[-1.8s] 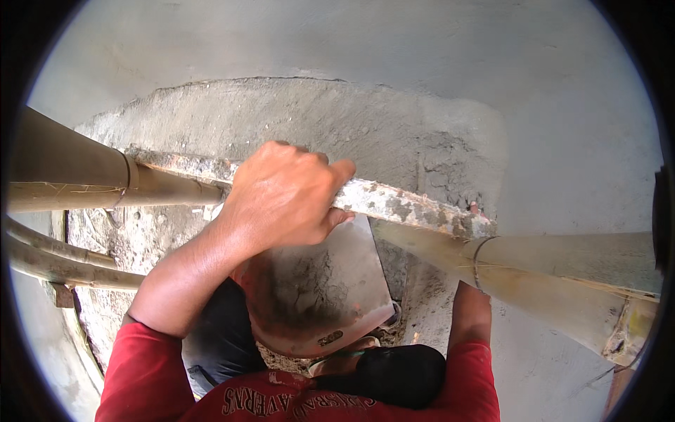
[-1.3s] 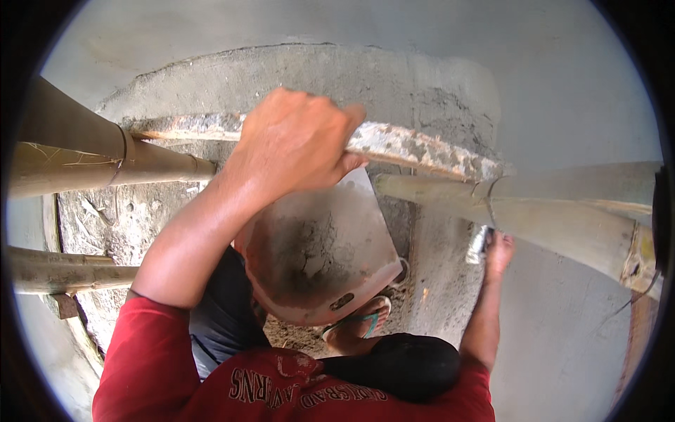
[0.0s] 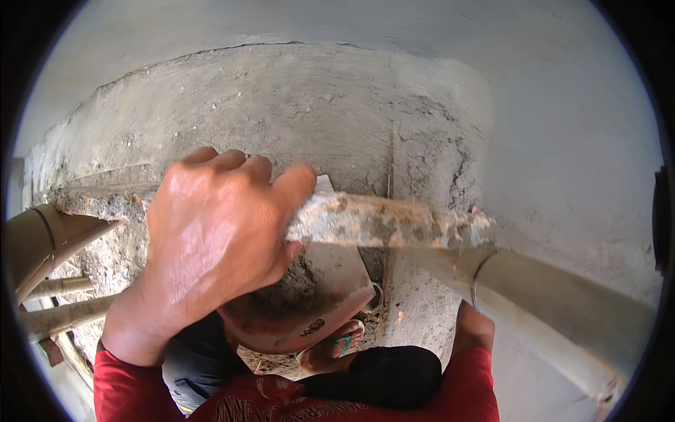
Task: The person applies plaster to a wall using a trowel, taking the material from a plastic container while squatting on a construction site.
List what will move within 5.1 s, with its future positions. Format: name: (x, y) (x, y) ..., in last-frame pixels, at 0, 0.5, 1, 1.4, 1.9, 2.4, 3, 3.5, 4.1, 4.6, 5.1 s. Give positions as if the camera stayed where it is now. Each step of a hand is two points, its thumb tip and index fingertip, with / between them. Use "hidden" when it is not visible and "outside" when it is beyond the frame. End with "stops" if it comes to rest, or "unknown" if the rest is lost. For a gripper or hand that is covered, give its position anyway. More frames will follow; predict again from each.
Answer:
rectangular metal plastering trowel: (440, 304) (451, 303) (461, 303) (415, 317) (440, 188) (432, 145) (458, 273) (346, 321) (345, 317) (447, 281) (454, 156)
left hand: (286, 235)/(275, 198) (301, 221)/(270, 184) (314, 222)/(287, 150) (313, 227)/(285, 151) (315, 235)/(283, 199) (296, 231)/(275, 192) (316, 222)/(292, 159) (321, 220)/(303, 148) (323, 231)/(292, 179) (302, 227)/(282, 186) (284, 228)/(283, 191)
right hand: (474, 210)/(470, 221) (479, 188)/(472, 200) (464, 319)/(464, 320) (400, 332)/(411, 330) (444, 209)/(445, 215) (450, 137)/(443, 152) (469, 267)/(464, 280) (348, 344)/(355, 342) (332, 340)/(336, 340) (459, 256)/(457, 260) (466, 145)/(468, 158)

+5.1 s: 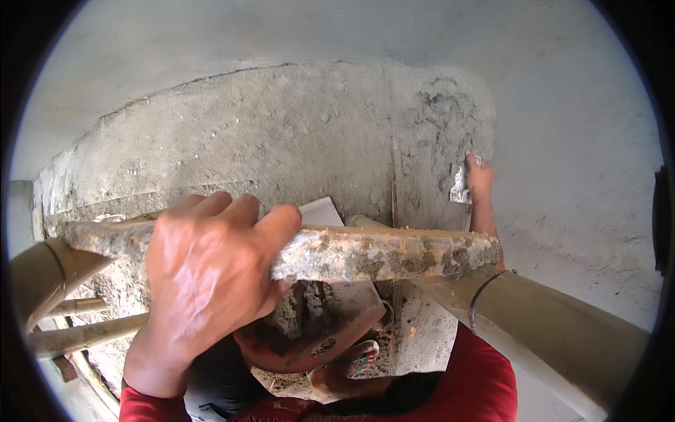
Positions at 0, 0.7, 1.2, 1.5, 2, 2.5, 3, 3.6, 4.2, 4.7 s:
rectangular metal plastering trowel: (460, 165) (464, 287) (368, 357) (328, 322) (365, 338) (435, 199) (424, 126) (480, 336) (342, 335) (411, 327)
left hand: (278, 263)/(270, 230) (308, 251)/(283, 202) (306, 249)/(283, 198) (319, 264)/(295, 206) (312, 260)/(278, 218) (293, 266)/(265, 233) (292, 265)/(264, 232) (309, 251)/(284, 206) (312, 258)/(288, 198) (305, 260)/(267, 212)
right hand: (471, 152)/(474, 165) (474, 291)/(477, 292) (376, 385)/(390, 379) (301, 336)/(305, 334) (359, 352)/(370, 347) (435, 232)/(446, 229) (436, 126)/(432, 141) (491, 340)/(486, 345) (330, 362)/(335, 353) (406, 359)/(416, 351)

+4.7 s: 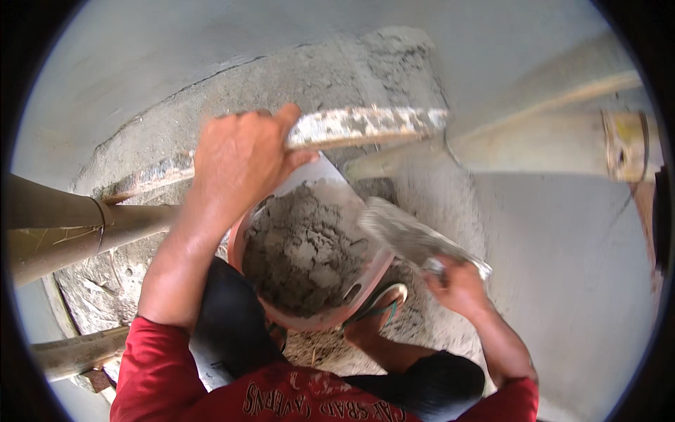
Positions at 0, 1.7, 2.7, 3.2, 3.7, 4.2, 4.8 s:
rectangular metal plastering trowel: (422, 241) (361, 270) (463, 250) (464, 231) (449, 194) (435, 111) (436, 95)
left hand: (311, 158)/(277, 128) (320, 153)/(292, 115) (305, 148)/(273, 106) (316, 155)/(280, 117) (307, 157)/(274, 133) (283, 183)/(281, 140) (300, 168)/(282, 136)
right hand: (428, 272)/(434, 263) (376, 299)/(377, 289) (433, 235)/(436, 238) (443, 223)/(451, 228) (438, 176)/(448, 168) (433, 102)/(446, 109) (444, 101)/(448, 110)

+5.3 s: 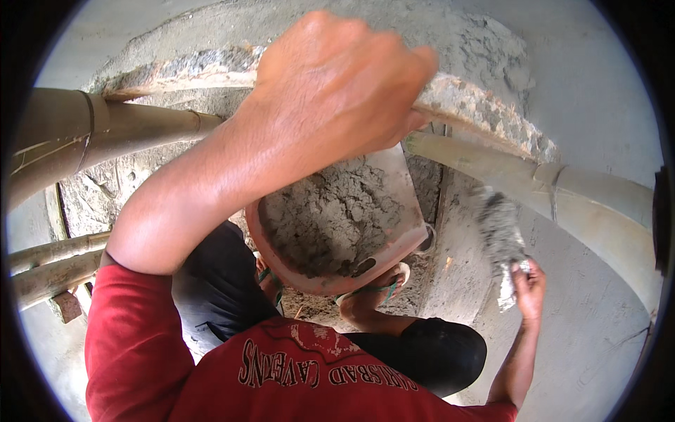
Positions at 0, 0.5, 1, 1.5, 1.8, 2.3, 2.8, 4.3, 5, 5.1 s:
rectangular metal plastering trowel: (506, 249) (493, 236) (532, 92) (526, 89) (517, 155) (483, 79) (515, 199) (500, 244) (517, 90) (499, 80)
left hand: (419, 118)/(401, 74) (405, 122)/(383, 76) (375, 132)/(386, 80) (363, 136)/(385, 79) (363, 138)/(388, 76) (385, 128)/(378, 83) (403, 114)/(387, 71) (407, 125)/(375, 81) (378, 129)/(398, 75) (371, 124)/(387, 74)
right hand: (513, 263)/(512, 263) (483, 264)/(488, 254) (520, 89)/(526, 95) (514, 92)/(521, 99) (520, 167)/(514, 171) (497, 68)/(489, 79) (542, 168)/(531, 174) (487, 247)/(493, 242) (501, 87)/(507, 92) (492, 87)/(501, 90)

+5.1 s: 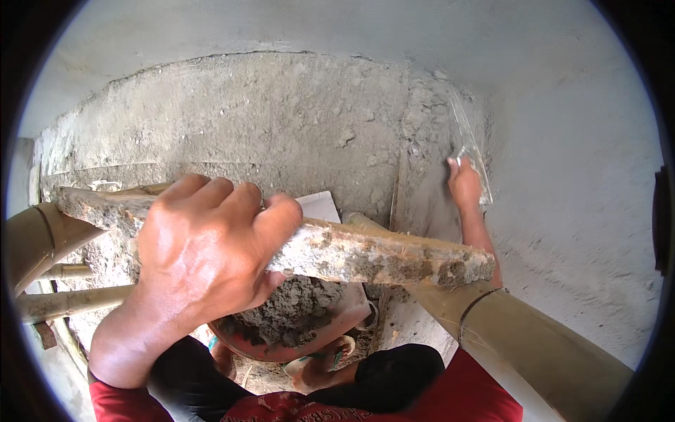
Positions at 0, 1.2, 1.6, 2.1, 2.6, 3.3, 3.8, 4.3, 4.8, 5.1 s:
rectangular metal plastering trowel: (468, 150) (428, 195) (449, 135) (462, 327) (288, 315) (330, 324) (490, 208) (495, 154) (454, 120) (452, 196)
left hand: (267, 256)/(273, 217) (262, 266)/(278, 220) (297, 252)/(269, 220) (310, 237)/(280, 192) (316, 266)/(293, 203) (313, 255)/(283, 199) (302, 254)/(272, 218) (284, 256)/(282, 223) (293, 253)/(279, 221) (278, 263)/(276, 225)
right hand: (459, 159)/(470, 160) (446, 170)/(438, 184) (466, 140)/(453, 152) (471, 331)/(462, 338) (275, 330)/(290, 325) (332, 355)/(336, 347) (467, 220)/(472, 227) (476, 138)/(479, 151) (434, 131)/(447, 136) (459, 207)/(453, 217)

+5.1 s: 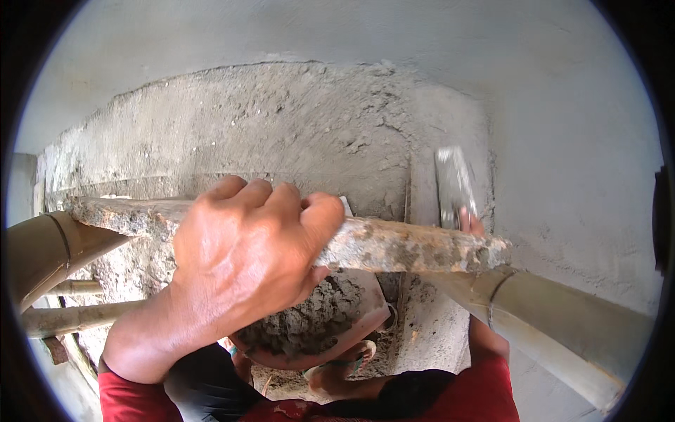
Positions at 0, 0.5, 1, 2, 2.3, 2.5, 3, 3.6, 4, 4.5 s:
rectangular metal plastering trowel: (457, 192) (438, 140) (478, 166) hidden hidden hidden hidden (356, 165) (357, 136) (316, 298)
left hand: (304, 265)/(304, 224) (307, 263)/(305, 224) (342, 249)/(324, 201) (347, 254)/(314, 202) (343, 251)/(306, 205) (348, 257)/(308, 209) (344, 254)/(303, 215) (331, 258)/(306, 226) (335, 249)/(314, 216) (342, 253)/(305, 212)
right hand: (464, 202)/(459, 213) (436, 123)/(433, 143) (476, 195)/(487, 201) (344, 159)/(340, 158) (341, 147)/(334, 146) (341, 143)/(335, 144) (330, 176)/(334, 183) (362, 154)/(354, 170) (358, 122)/(350, 139) (316, 340)/(335, 334)

